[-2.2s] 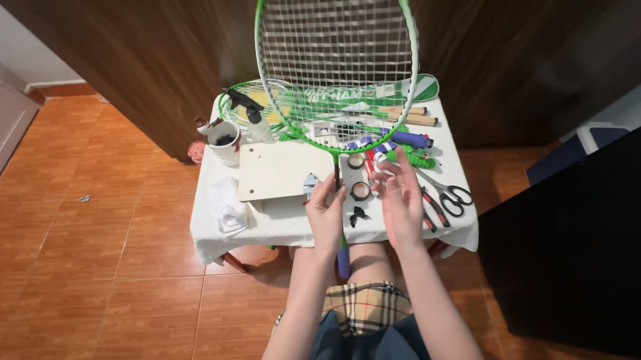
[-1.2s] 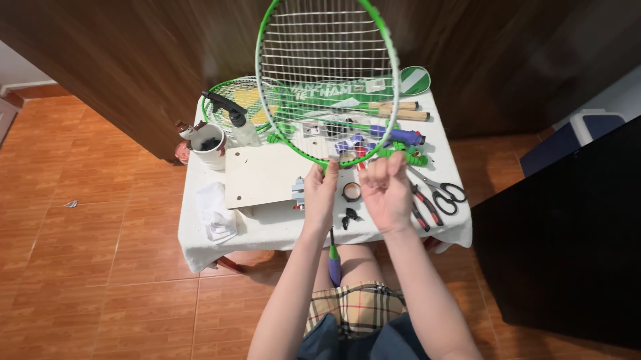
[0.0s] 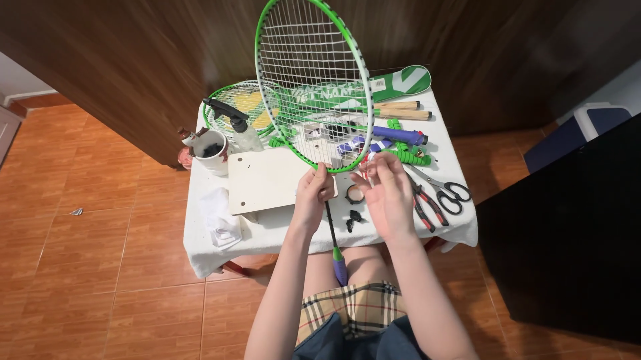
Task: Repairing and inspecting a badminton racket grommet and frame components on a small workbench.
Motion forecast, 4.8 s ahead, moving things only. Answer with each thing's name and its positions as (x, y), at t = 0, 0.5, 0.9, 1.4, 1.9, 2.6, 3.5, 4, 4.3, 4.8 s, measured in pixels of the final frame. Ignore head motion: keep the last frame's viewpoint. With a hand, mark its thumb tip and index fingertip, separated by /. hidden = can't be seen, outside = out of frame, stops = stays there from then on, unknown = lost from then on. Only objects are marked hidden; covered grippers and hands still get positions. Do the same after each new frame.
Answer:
green and white badminton racket with black shaft and purple grip: (316, 99) (313, 101) (313, 101) (316, 100) (319, 102) (324, 101) (316, 94) (329, 101) (325, 98) (324, 96)
left hand: (319, 164)/(330, 173) (317, 161)/(329, 172) (316, 160)/(329, 169) (319, 161)/(326, 175) (323, 162)/(333, 173) (332, 165)/(288, 147) (349, 165)/(348, 147) (368, 166)/(371, 163) (364, 169)/(366, 158) (357, 164)/(358, 152)
right hand: (382, 163)/(378, 160) (367, 160)/(366, 156) (368, 159)/(367, 156) (364, 164)/(363, 159) (372, 162)/(365, 156) (397, 150)/(394, 153) (366, 164)/(368, 157) (384, 176)/(388, 172) (395, 158)/(391, 156) (378, 156)/(375, 146)

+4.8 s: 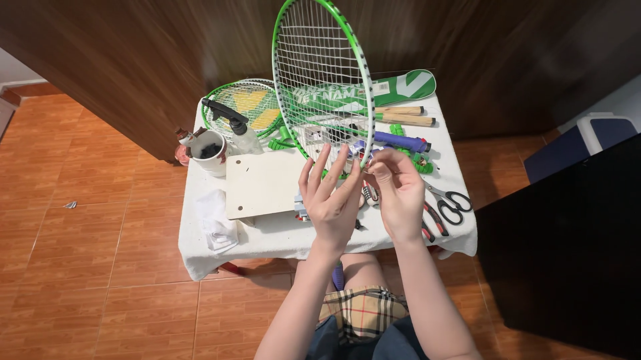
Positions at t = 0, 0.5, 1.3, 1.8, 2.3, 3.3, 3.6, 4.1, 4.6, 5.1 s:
green and white badminton racket with black shaft and purple grip: (324, 103) (321, 102) (319, 102) (317, 104) (314, 103) (315, 103) (315, 103) (314, 101) stops
left hand: (358, 175)/(360, 163) (356, 172)/(356, 161) (354, 173)/(352, 162) (353, 174)/(351, 163) (349, 174)/(348, 161) stops
right hand: (380, 167)/(378, 156) (373, 164)/(375, 156) (370, 166)/(373, 160) (366, 166)/(370, 164) (368, 165)/(366, 162) (359, 160)/(362, 161) (362, 159)/(366, 159) (356, 165)/(366, 162) stops

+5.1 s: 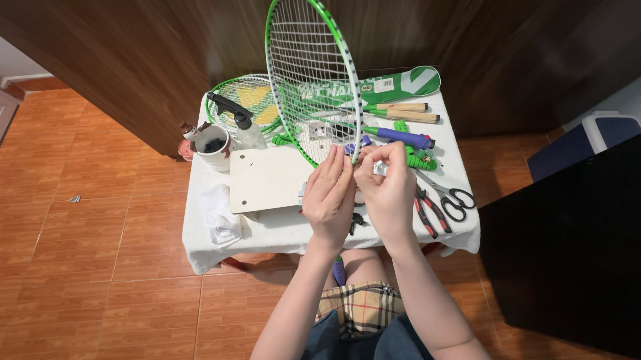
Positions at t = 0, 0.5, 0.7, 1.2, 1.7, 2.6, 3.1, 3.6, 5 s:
green and white badminton racket with black shaft and purple grip: (316, 95) (317, 96) (316, 96) (321, 100) (328, 99) (335, 98) (332, 97) (335, 94) (339, 97)
left hand: (351, 173)/(350, 157) (350, 168)/(348, 155) (351, 168)/(349, 156) (358, 169)/(356, 156) (361, 168)/(357, 156) (361, 171)/(356, 154) (361, 167)/(357, 156) (361, 165)/(354, 150) (369, 170)/(361, 166)
right hand: (361, 158)/(372, 160) (360, 160)/(361, 162) (361, 158)/(368, 143) (378, 162)/(367, 152) (377, 147)/(378, 139) (374, 154)/(378, 139) (379, 153)/(377, 156) (375, 142)/(371, 139) (380, 153)/(381, 155)

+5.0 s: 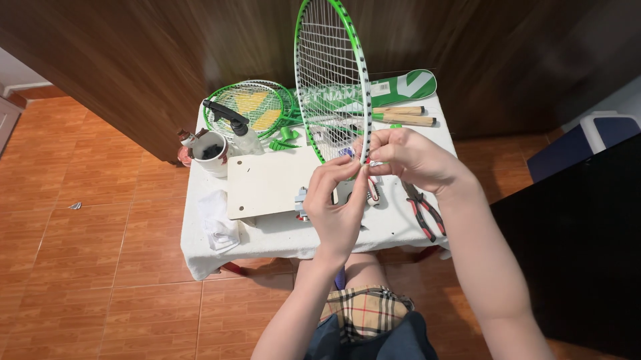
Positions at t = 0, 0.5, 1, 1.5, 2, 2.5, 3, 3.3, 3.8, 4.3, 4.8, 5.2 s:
green and white badminton racket with black shaft and purple grip: (334, 100) (335, 101) (329, 100) (322, 99) (321, 100) (316, 101) (318, 102) (321, 102) (315, 104) stops
left hand: (364, 172)/(356, 168) (364, 172)/(357, 166) (359, 170)/(349, 165) (354, 170)/(345, 163) (355, 172)/(345, 165) (348, 168)/(339, 163) (347, 170)/(339, 164) (350, 171)/(341, 162) (348, 173)/(336, 152) stops
right hand: (375, 155)/(377, 157) (372, 156)/(377, 160) (371, 158)/(368, 156) (363, 158)/(364, 148) (359, 158)/(364, 150) (362, 155)/(379, 132) (358, 156)/(365, 125) (359, 160)/(362, 124) (357, 161)/(356, 152) (352, 160)/(353, 156) (353, 158)/(354, 153) (351, 154)/(351, 150)

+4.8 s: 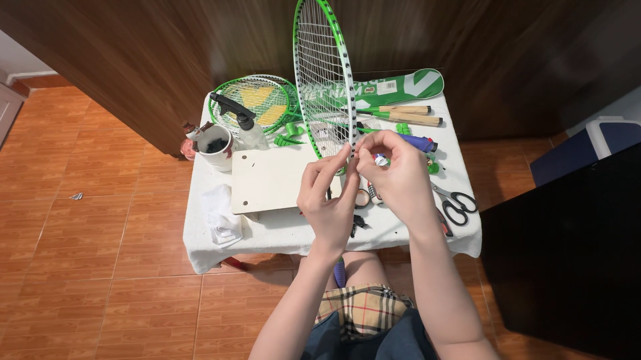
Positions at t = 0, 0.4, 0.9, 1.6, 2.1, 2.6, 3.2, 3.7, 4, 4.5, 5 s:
green and white badminton racket with black shaft and purple grip: (324, 96) (324, 95) (325, 96) (325, 95) (325, 92) (317, 94) (320, 96) (324, 100) (323, 100) (309, 109) (357, 101)
left hand: (355, 170)/(344, 146) (353, 169)/(343, 146) (354, 169)/(344, 146) (356, 169)/(345, 145) (352, 162)/(343, 143) (349, 163)/(340, 147) (353, 166)/(335, 141) (364, 165)/(358, 142) (366, 165)/(357, 142) (370, 164)/(361, 146) (383, 191)/(388, 161)
right hand: (361, 153)/(361, 149) (358, 150)/(358, 145) (358, 149)/(357, 148) (364, 156)/(364, 149) (362, 167)/(356, 153) (378, 170)/(370, 146) (371, 142)/(365, 127) (376, 141)/(377, 146) (383, 144)/(383, 141) (376, 144)/(369, 142) (390, 174)/(390, 157)

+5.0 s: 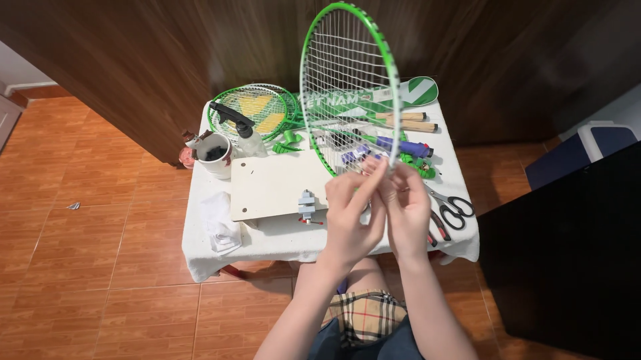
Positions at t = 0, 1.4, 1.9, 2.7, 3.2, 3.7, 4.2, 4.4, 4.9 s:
green and white badminton racket with black shaft and purple grip: (350, 109) (334, 94) (340, 146) (350, 161) (344, 153) stops
left hand: (377, 196)/(381, 167) (337, 223)/(345, 239) (345, 251)/(350, 266) (270, 115)/(285, 94) (291, 82)/(313, 76) (284, 85)/(312, 78) (284, 86)/(309, 74) stops
right hand: (384, 179)/(384, 163) (364, 258)/(359, 242) (464, 153)/(448, 125) (417, 97)/(380, 84) (398, 83)/(370, 59) (395, 79)/(360, 68) (394, 80)/(360, 63) (395, 78)/(362, 62) (392, 79)/(364, 56)

